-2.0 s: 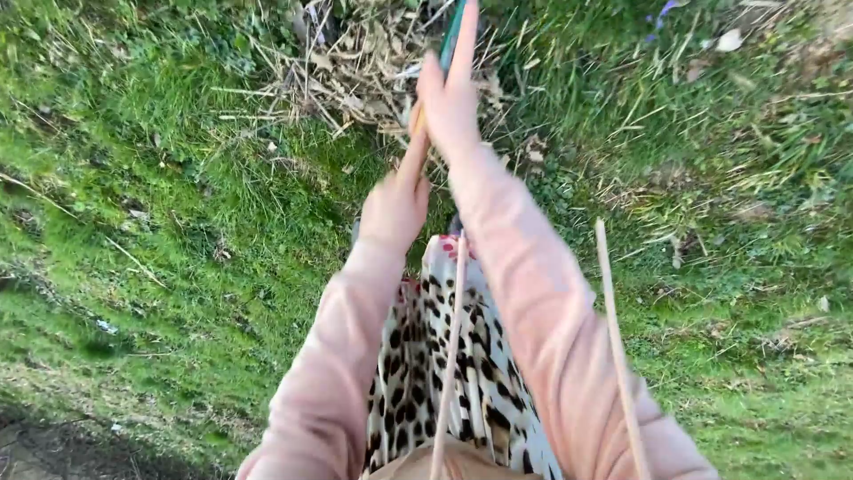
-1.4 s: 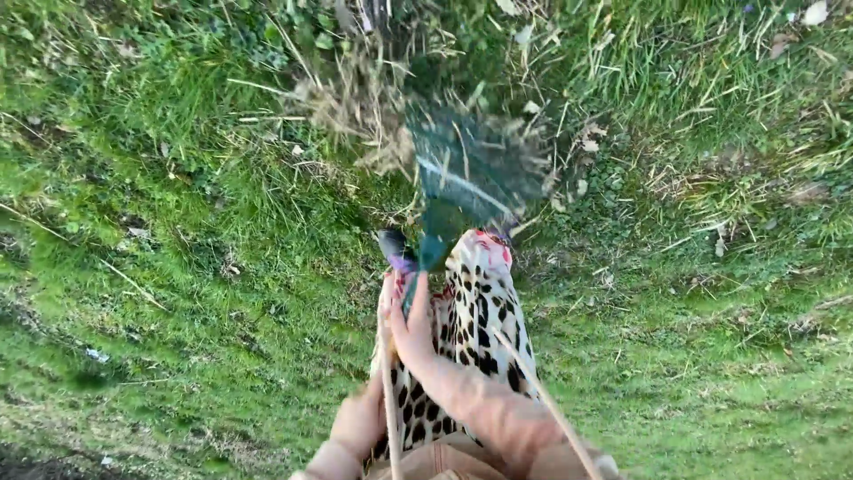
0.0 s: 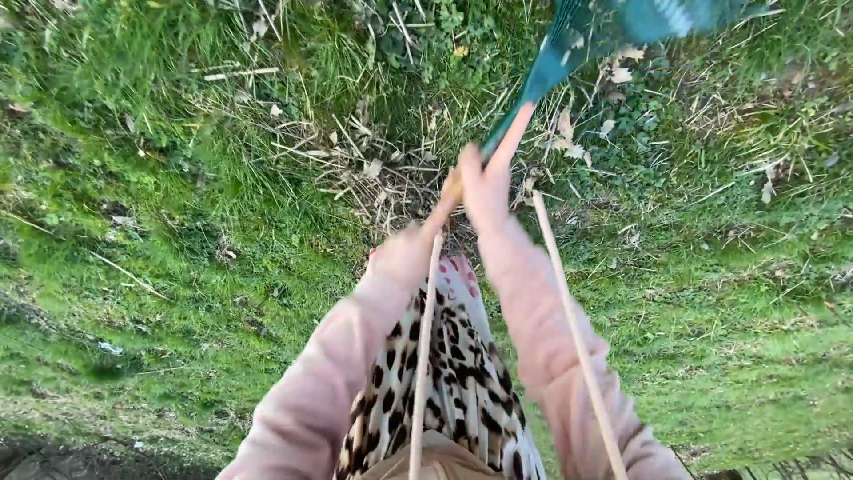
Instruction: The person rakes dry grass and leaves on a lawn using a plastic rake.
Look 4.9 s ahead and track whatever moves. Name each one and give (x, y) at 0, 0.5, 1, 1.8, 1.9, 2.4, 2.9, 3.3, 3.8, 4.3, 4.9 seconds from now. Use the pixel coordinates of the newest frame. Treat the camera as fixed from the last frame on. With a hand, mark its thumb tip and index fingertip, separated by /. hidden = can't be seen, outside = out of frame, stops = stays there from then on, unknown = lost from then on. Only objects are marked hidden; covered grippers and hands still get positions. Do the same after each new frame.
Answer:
green plastic rake with wooden handle: (540, 80) (430, 251) (604, 140) (549, 241) (609, 200) (490, 252) (457, 248) (428, 219) (346, 308) (418, 227) (415, 281)
pile of dry grass and leaves: (386, 173) (386, 173) (386, 173) (386, 173) (386, 173) (386, 173) (386, 173) (386, 173) (365, 235) (383, 242) (383, 242)
left hand: (416, 240)/(454, 189) (375, 387)/(384, 334) (497, 262)/(521, 225) (470, 354)/(480, 332) (472, 342)/(492, 318) (404, 351)/(434, 304) (395, 346)/(410, 313) (392, 289)/(394, 261) (318, 405)/(322, 375) (367, 309)/(376, 286) (361, 368)/(376, 340)
right hand: (463, 143)/(531, 105) (386, 302)/(426, 269) (532, 187)/(590, 157) (501, 286)/(550, 259) (539, 242)/(597, 221) (440, 291)/(483, 270) (419, 286)/(455, 263) (401, 240)/(439, 216) (328, 340)/(357, 313) (380, 261)/(412, 241) (383, 317)/(412, 295)

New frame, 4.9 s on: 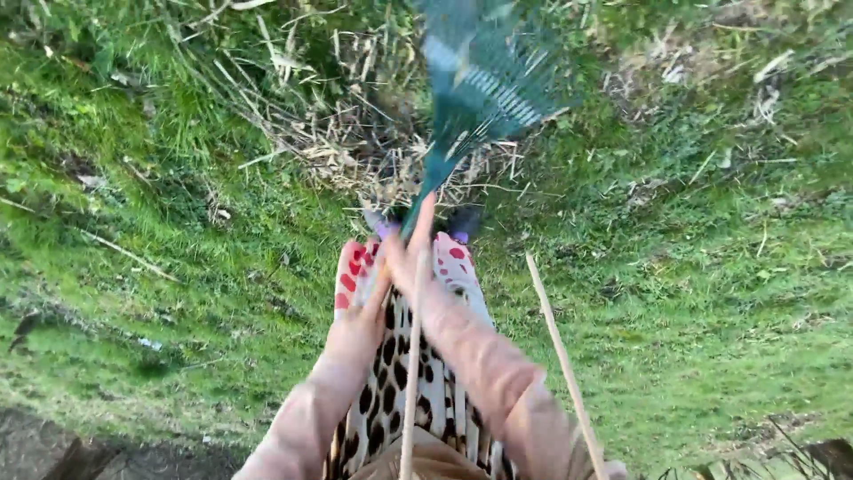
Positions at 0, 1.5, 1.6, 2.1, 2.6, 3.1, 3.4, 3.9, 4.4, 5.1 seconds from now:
green plastic rake with wooden handle: (436, 171) (562, 100) (555, 107) (396, 280) (325, 158) (285, 274) (337, 217) (337, 253) (428, 246) (391, 298)
pile of dry grass and leaves: (386, 147) (386, 147) (386, 147) (352, 159) (304, 190) (373, 205) (353, 225) stops
left hand: (371, 315)/(387, 268) (477, 238)/(500, 202) (466, 240)/(489, 204) (350, 395)/(358, 355) (306, 237)/(305, 196) (275, 380)/(274, 348) (299, 316)/(305, 288) (302, 351)/(305, 320) (366, 329)/(377, 292) (338, 391)/(355, 362)
right hand: (390, 229)/(434, 193) (505, 159)/(559, 119) (497, 162)/(552, 128) (361, 327)/(397, 297) (320, 157)/(335, 127) (257, 325)/(280, 287) (295, 267)/(328, 238) (301, 300)/(332, 267) (382, 277)/(423, 259) (355, 332)/(386, 312)

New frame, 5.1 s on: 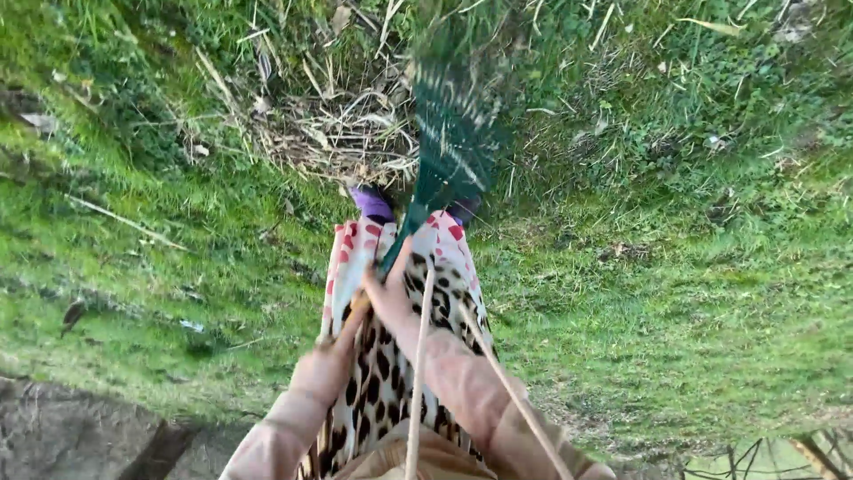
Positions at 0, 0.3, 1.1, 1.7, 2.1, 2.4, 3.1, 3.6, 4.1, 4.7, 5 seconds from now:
green plastic rake with wooden handle: (414, 217) (495, 148) (350, 264) (321, 131) (308, 260) (308, 233) (288, 257) (348, 174) (334, 258) (461, 199) (410, 251)
pile of dry grass and leaves: (346, 131) (346, 131) (308, 152) (280, 178) (344, 175) (346, 193) (401, 197) (363, 196) stops
left hand: (351, 354)/(369, 310) (413, 285)/(437, 249) (286, 385)/(307, 337) (312, 238)/(304, 198) (291, 369)/(294, 337) (290, 342)/(288, 313) (281, 366)/(276, 329) (317, 280)/(327, 258) (303, 358)/(308, 326) (386, 288)/(411, 265) (351, 340)/(377, 303)
right hand: (368, 269)/(410, 240) (435, 199)/(495, 169) (311, 293)/(355, 275) (308, 152)/(336, 120) (274, 296)/(306, 270) (277, 274)/(304, 247) (270, 301)/(294, 270) (316, 215)/(344, 189) (307, 293)/(338, 269) (415, 233)/(463, 211) (379, 283)/(415, 260)

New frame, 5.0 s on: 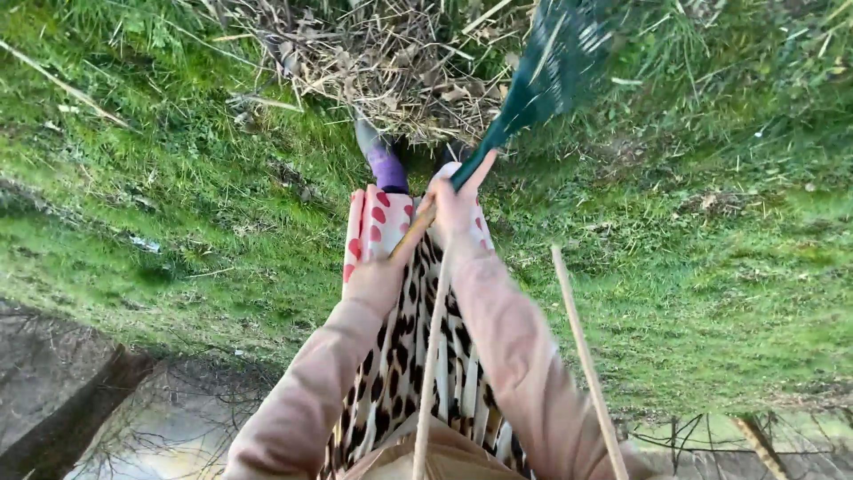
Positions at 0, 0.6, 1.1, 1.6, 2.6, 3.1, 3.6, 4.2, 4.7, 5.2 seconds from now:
green plastic rake with wooden handle: (497, 133) (523, 122) (388, 167) (356, 128) (324, 129) (287, 183) (339, 233) (355, 238) (495, 186) (464, 208)
pile of dry grass and leaves: (393, 69) (393, 69) (393, 69) (393, 69) (393, 69) (383, 144) (335, 158) (341, 156) (355, 173) (355, 173)
left hand: (380, 268)/(428, 214) (397, 264)/(423, 217) (333, 284)/(339, 254) (286, 256)/(294, 212) (277, 248)/(279, 211) (277, 298)/(271, 264) (302, 349)/(304, 314) (328, 342)/(329, 306) (397, 283)/(413, 250) (374, 301)/(403, 267)
right hand: (435, 183)/(495, 155) (443, 163)/(520, 142) (351, 202)/(390, 177) (326, 174)/(370, 146) (283, 174)/(328, 144) (265, 227)/(286, 195) (309, 272)/(341, 243) (332, 275)/(357, 247) (437, 219)/(498, 197) (414, 243)/(463, 215)

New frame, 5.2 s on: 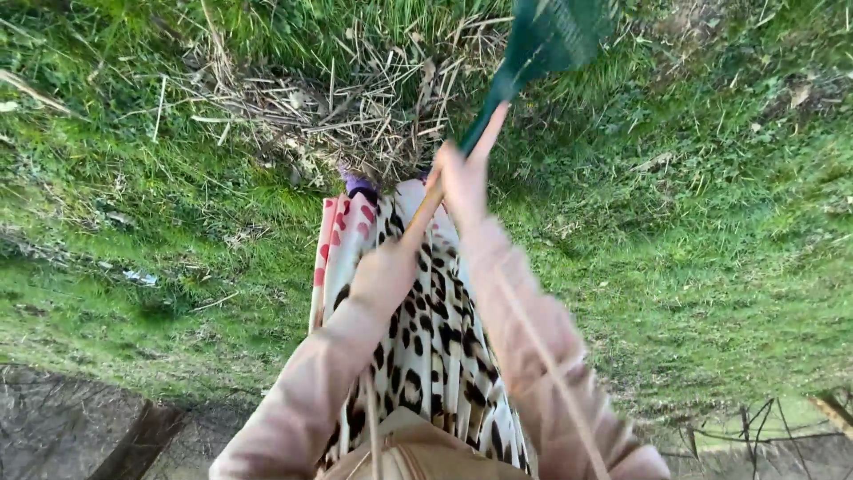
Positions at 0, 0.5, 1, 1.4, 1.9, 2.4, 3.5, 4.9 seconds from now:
green plastic rake with wooden handle: (505, 85) (479, 163) (503, 63) (483, 73) (362, 171) (301, 259) (313, 250) (362, 237)
pile of dry grass and leaves: (344, 117) (344, 117) (344, 117) (344, 117) (344, 117) (265, 173) (276, 190) (305, 236)
left hand: (393, 260)/(428, 197) (393, 324)/(417, 268) (420, 220)/(447, 174) (396, 220)/(419, 181) (299, 266)/(320, 238) (267, 361)/(268, 330) (284, 347)/(287, 319) (326, 312)/(337, 281)
right hand: (439, 158)/(504, 105) (424, 229)/(480, 185) (455, 107)/(518, 75) (441, 114)/(497, 81) (347, 199)/(377, 172) (263, 294)/(290, 263) (283, 285)/(305, 257) (348, 253)/(371, 229)

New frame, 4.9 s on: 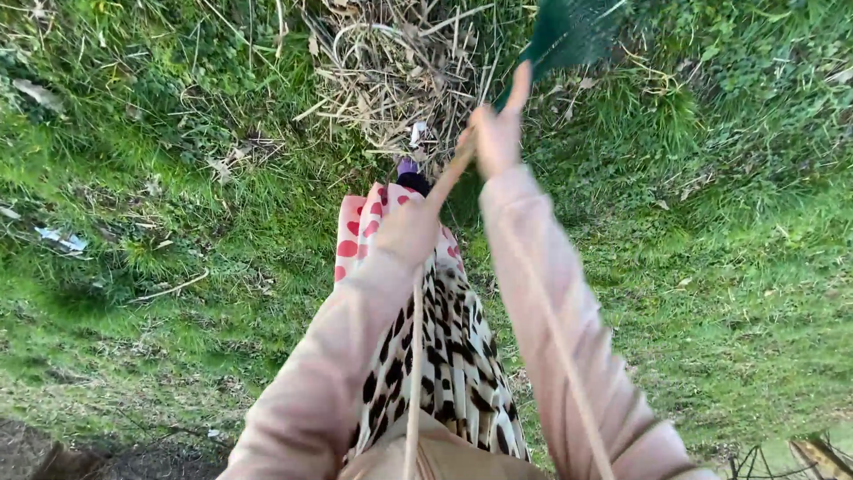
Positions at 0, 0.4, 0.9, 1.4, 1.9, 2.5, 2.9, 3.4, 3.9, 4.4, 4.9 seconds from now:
green plastic rake with wooden handle: (530, 59) (431, 232) (401, 56) (320, 233) (328, 58) (313, 242) (423, 92) (465, 105) (474, 188) (489, 137) (421, 258)
pile of dry grass and leaves: (400, 73) (378, 103) (347, 91) (347, 134) (274, 129) (336, 143) stops
left hand: (422, 223)/(459, 156) (356, 370)/(373, 323) (387, 143)/(378, 83) (291, 376)/(285, 333) (309, 192)/(302, 143) (290, 379)/(292, 336) (352, 243)/(356, 200) (387, 255)/(409, 193) (379, 316)/(414, 264) (410, 271)/(436, 208) (328, 361)/(381, 320)
right hand: (476, 114)/(527, 66) (387, 267)/(424, 224) (415, 46)/outside (286, 274)/(305, 230) (316, 66)/(334, 27) (280, 278)/(302, 236) (368, 139)/(422, 93) (430, 145)/(469, 115) (432, 219)/(473, 190) (454, 166)/(492, 140) (392, 272)/(409, 267)

